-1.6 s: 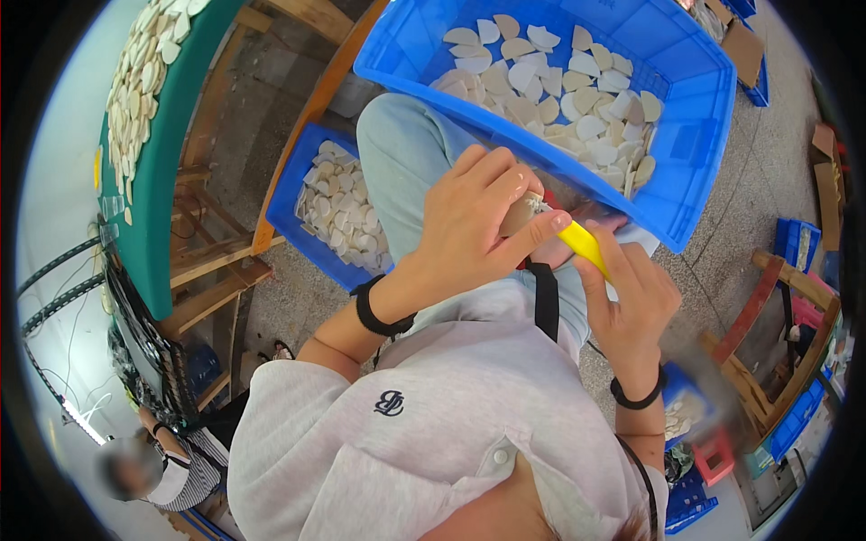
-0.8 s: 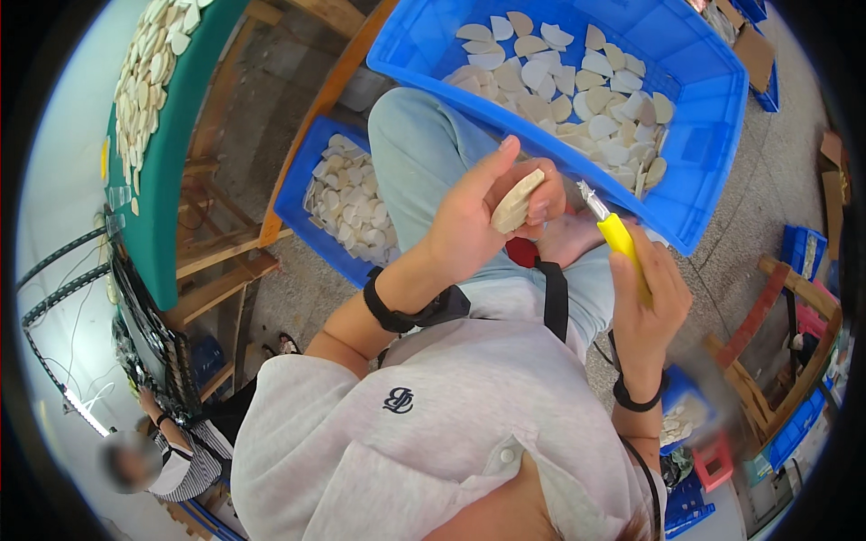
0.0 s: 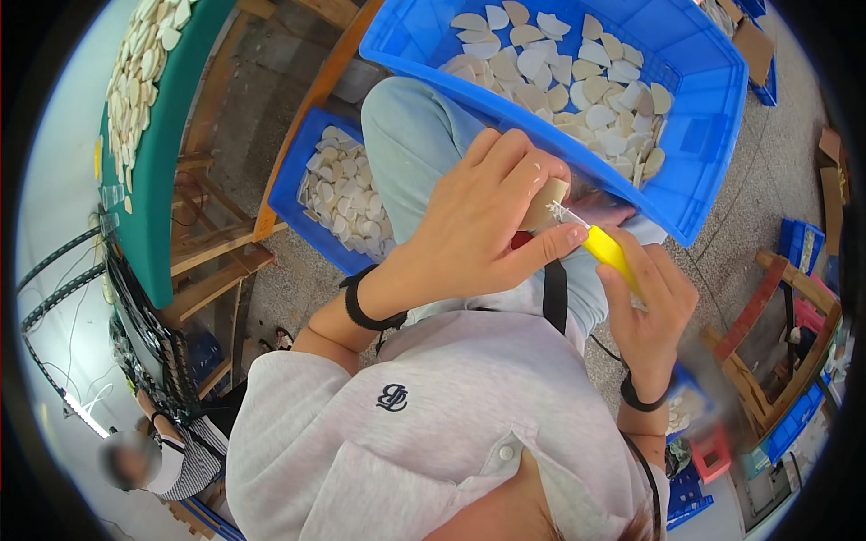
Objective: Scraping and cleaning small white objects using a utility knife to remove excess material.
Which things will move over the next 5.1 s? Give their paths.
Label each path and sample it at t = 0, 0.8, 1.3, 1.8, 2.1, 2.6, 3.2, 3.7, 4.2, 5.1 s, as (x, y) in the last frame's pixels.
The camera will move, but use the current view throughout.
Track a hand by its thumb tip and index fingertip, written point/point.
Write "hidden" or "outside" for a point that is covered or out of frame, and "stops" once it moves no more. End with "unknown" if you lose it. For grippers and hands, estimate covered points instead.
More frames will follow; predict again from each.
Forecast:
yellow utility knife: (604, 248) (602, 245) (596, 239) (642, 227) (637, 227) (631, 227) (628, 226) (607, 224) (588, 230) (590, 236)
beige half-round piece: (543, 204) (538, 207) (532, 212) (519, 196) (512, 194) (510, 194) (505, 187) (527, 181) (538, 188) (537, 196)
left hand: (567, 235)/(558, 184) (585, 238)/(559, 208) (579, 223)/(549, 217) (522, 157)/(532, 205) (525, 147)/(519, 201) (515, 135)/(516, 189) (501, 121)/(506, 184) (545, 169)/(556, 190) (567, 202)/(564, 193) (568, 213)/(558, 199)
right hand: (597, 271)/(616, 231) (593, 265)/(615, 228) (589, 263)/(611, 227) (634, 242)/(649, 219) (630, 242)/(645, 219) (626, 242)/(639, 219) (620, 242)/(632, 219) (603, 240)/(617, 211) (585, 251)/(604, 216) (583, 257)/(601, 224)

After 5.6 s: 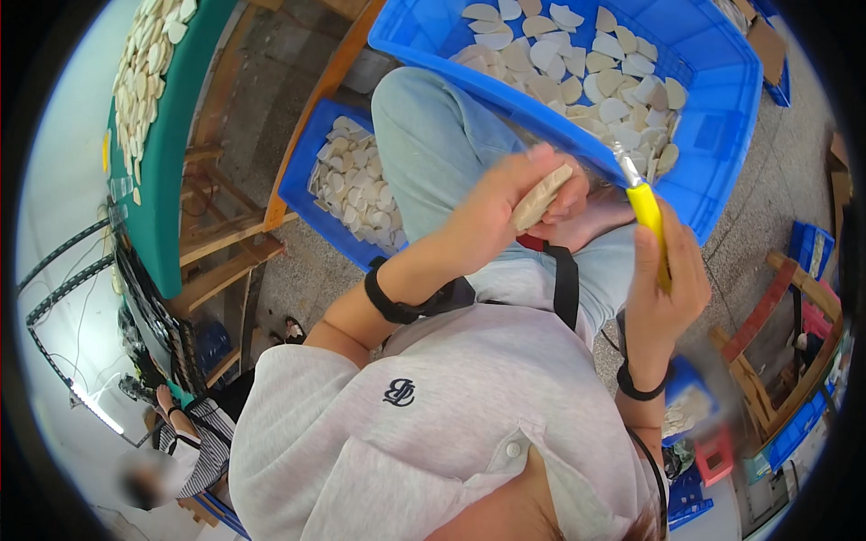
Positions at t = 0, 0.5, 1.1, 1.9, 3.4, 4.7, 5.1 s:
yellow utility knife: (645, 210) (624, 220) (599, 229) (642, 211) (603, 232) (627, 224) (630, 213)
beige half-round piece: (541, 197) (534, 193) (548, 184) (531, 189) (550, 188) (521, 186) (481, 151)
left hand: (553, 161)/(561, 202) (510, 104)/(550, 192) (590, 201)/(553, 199) (528, 127)/(548, 193) (582, 203)/(570, 195) (517, 123)/(528, 180) (465, 120)/(507, 122)
right hand: (632, 226)/(653, 198) (619, 239)/(636, 208) (596, 252)/(616, 219) (637, 229)/(651, 204) (596, 251)/(616, 218) (622, 242)/(636, 215) (631, 230)/(638, 205)

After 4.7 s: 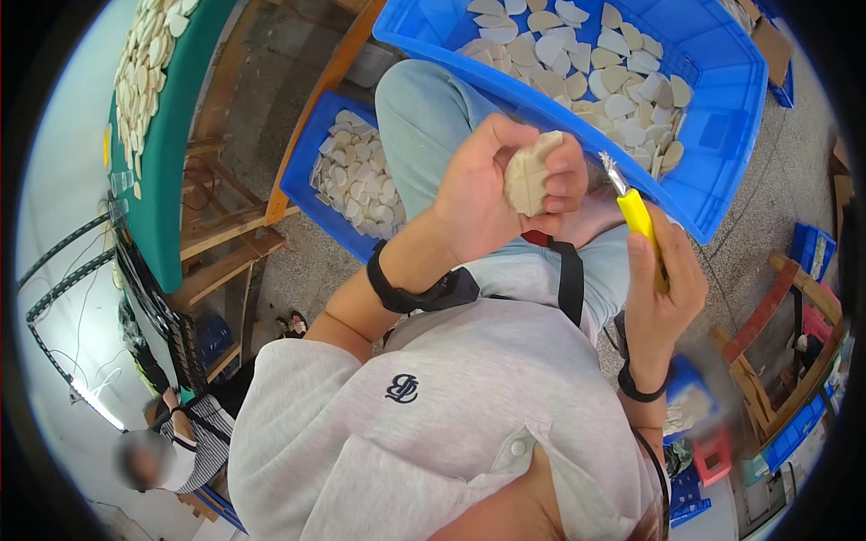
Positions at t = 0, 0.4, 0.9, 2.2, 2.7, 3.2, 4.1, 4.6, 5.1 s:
yellow utility knife: (636, 215) (639, 205) (630, 175) (710, 209) (739, 206) (713, 204) (648, 216) (645, 217) (643, 200)
beige half-round piece: (529, 174) (488, 139) hidden hidden hidden hidden hidden hidden hidden
white half-round piece: hidden hidden hidden hidden (714, 134) (662, 191) (604, 156) (601, 161) (589, 164)
left hand: (525, 111)/(536, 168) (471, 108)/(513, 111) (118, 81)/(138, 60) (533, 54)/(528, 39) (714, 132)/(700, 112) (660, 211)/(699, 160) (630, 181)/(626, 156) (629, 180)/(618, 157) (625, 179)/(602, 162)
right hand: (630, 234)/(644, 207) (639, 223)/(646, 197) (636, 192)/(637, 171) (708, 218)/(708, 208) (715, 202)/(723, 188) (679, 205)/(684, 204) (646, 236)/(665, 197) (641, 237)/(662, 199) (631, 227)/(655, 190)

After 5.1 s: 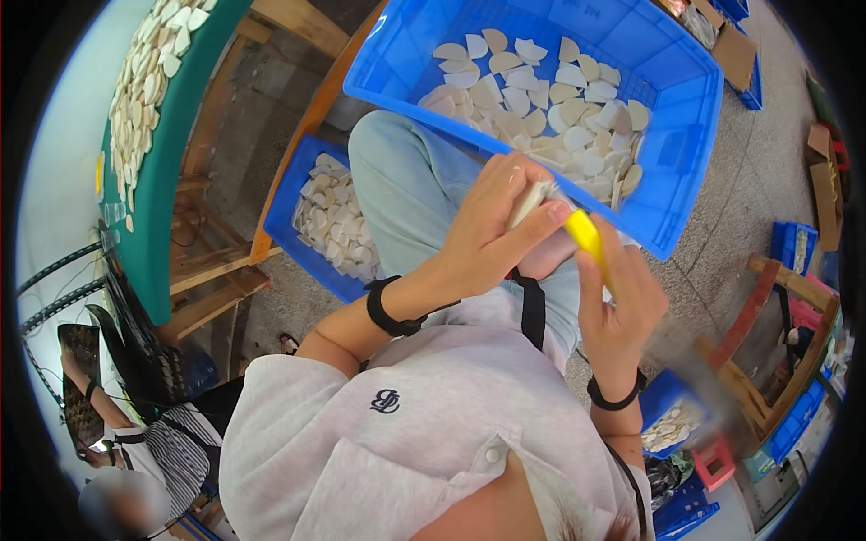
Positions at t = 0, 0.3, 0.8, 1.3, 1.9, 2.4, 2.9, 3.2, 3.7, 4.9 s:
yellow utility knife: (583, 231) (616, 225) (579, 246) (576, 250) (572, 258) (614, 228) (570, 246) stops
white half-round piece: (528, 206) (523, 212) (531, 203) (529, 213) (524, 217) (516, 217) (512, 212) (525, 206) (526, 210) (512, 216)
left hand: (560, 216)/(541, 202) (516, 179)/(554, 215) (544, 195)/(555, 201) (559, 223)/(545, 213) (556, 231)/(537, 216) (518, 181)/(540, 212) (483, 141)/(534, 207) (546, 221)/(550, 204) (546, 231)/(546, 206) (548, 222)/(527, 216)
right hand: (573, 257)/(594, 221) (610, 245)/(630, 213) (577, 267)/(592, 230) (573, 272)/(590, 235) (569, 279)/(585, 246) (604, 247)/(624, 217) (570, 266)/(583, 233) (566, 270)/(580, 236) stops

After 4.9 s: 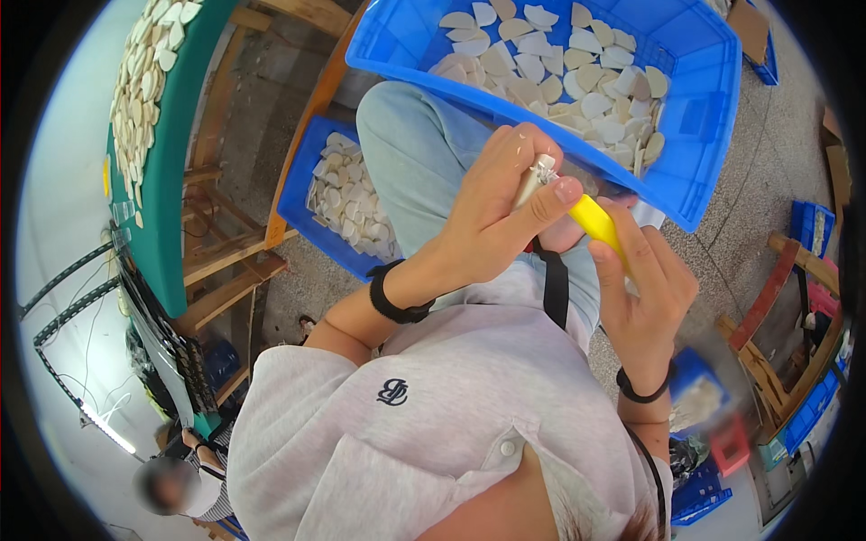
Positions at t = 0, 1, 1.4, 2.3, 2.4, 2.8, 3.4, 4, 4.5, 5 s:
yellow utility knife: (593, 219) (629, 199) (591, 213) (593, 207) (584, 215) (585, 215) (640, 190) (635, 195) (631, 194) (589, 218)
white half-round piece: (533, 181) (516, 173) (537, 167) (531, 173) (531, 173) (528, 180) (515, 184) (509, 181) (514, 177) (536, 170)
left hand: (573, 187)/(549, 181) (517, 119)/(525, 176) (566, 172)/(566, 171) (568, 177)/(564, 178) (570, 177)/(554, 176) (559, 181)/(553, 177) (513, 136)/(535, 193) (511, 127)/(522, 182) (501, 129)/(537, 169) (562, 194)/(566, 166)
right hand: (590, 245)/(608, 202) (627, 219)/(640, 193) (591, 236)/(607, 200) (586, 230)/(607, 194) (583, 238)/(600, 201) (583, 242)/(602, 200) (643, 209)/(652, 182) (631, 215)/(644, 193) (634, 212)/(640, 185) (585, 243)/(601, 202)

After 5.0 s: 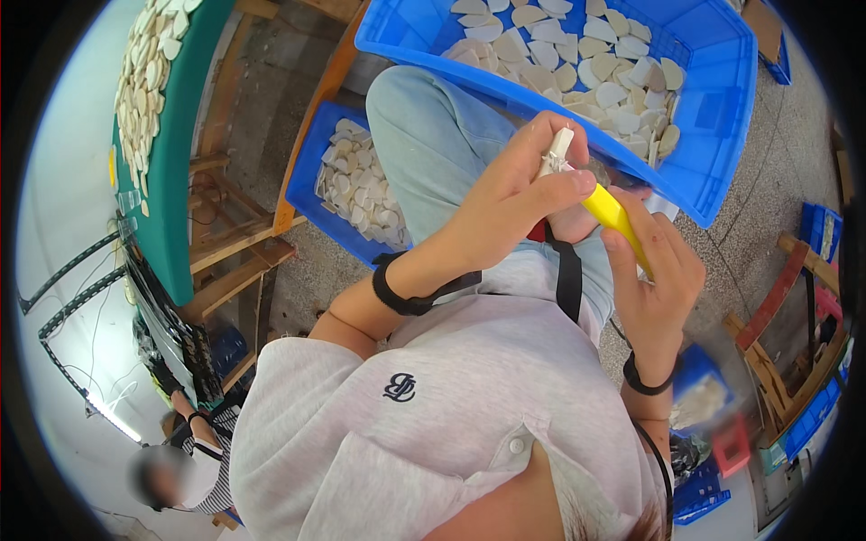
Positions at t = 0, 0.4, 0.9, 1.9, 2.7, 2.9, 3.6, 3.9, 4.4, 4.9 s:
yellow utility knife: (606, 208) (607, 210) (605, 198) (654, 183) (643, 174) (642, 174) (635, 155) (677, 136) (652, 144) (688, 165)
white half-round piece: (553, 157) (555, 160) (548, 163) (520, 167) (534, 149) (455, 127) hidden hidden hidden hidden
left hand: (581, 183)/(583, 154) (582, 179)/(582, 158) (587, 170)/(568, 168) (518, 105)/(531, 171) (552, 151)/(563, 105) (433, 110)/(465, 100) (219, 22)/(241, 16) outside (587, 74)/(586, 54) (634, 84)/(623, 67)
right hand: (602, 234)/(619, 193) (605, 236)/(625, 195) (603, 223)/(622, 188) (652, 203)/(665, 178) (641, 195)/(650, 166) (642, 194)/(648, 167) (643, 170)/(642, 149) (678, 152)/(679, 141) (658, 159)/(658, 143) (678, 169)/(686, 149)

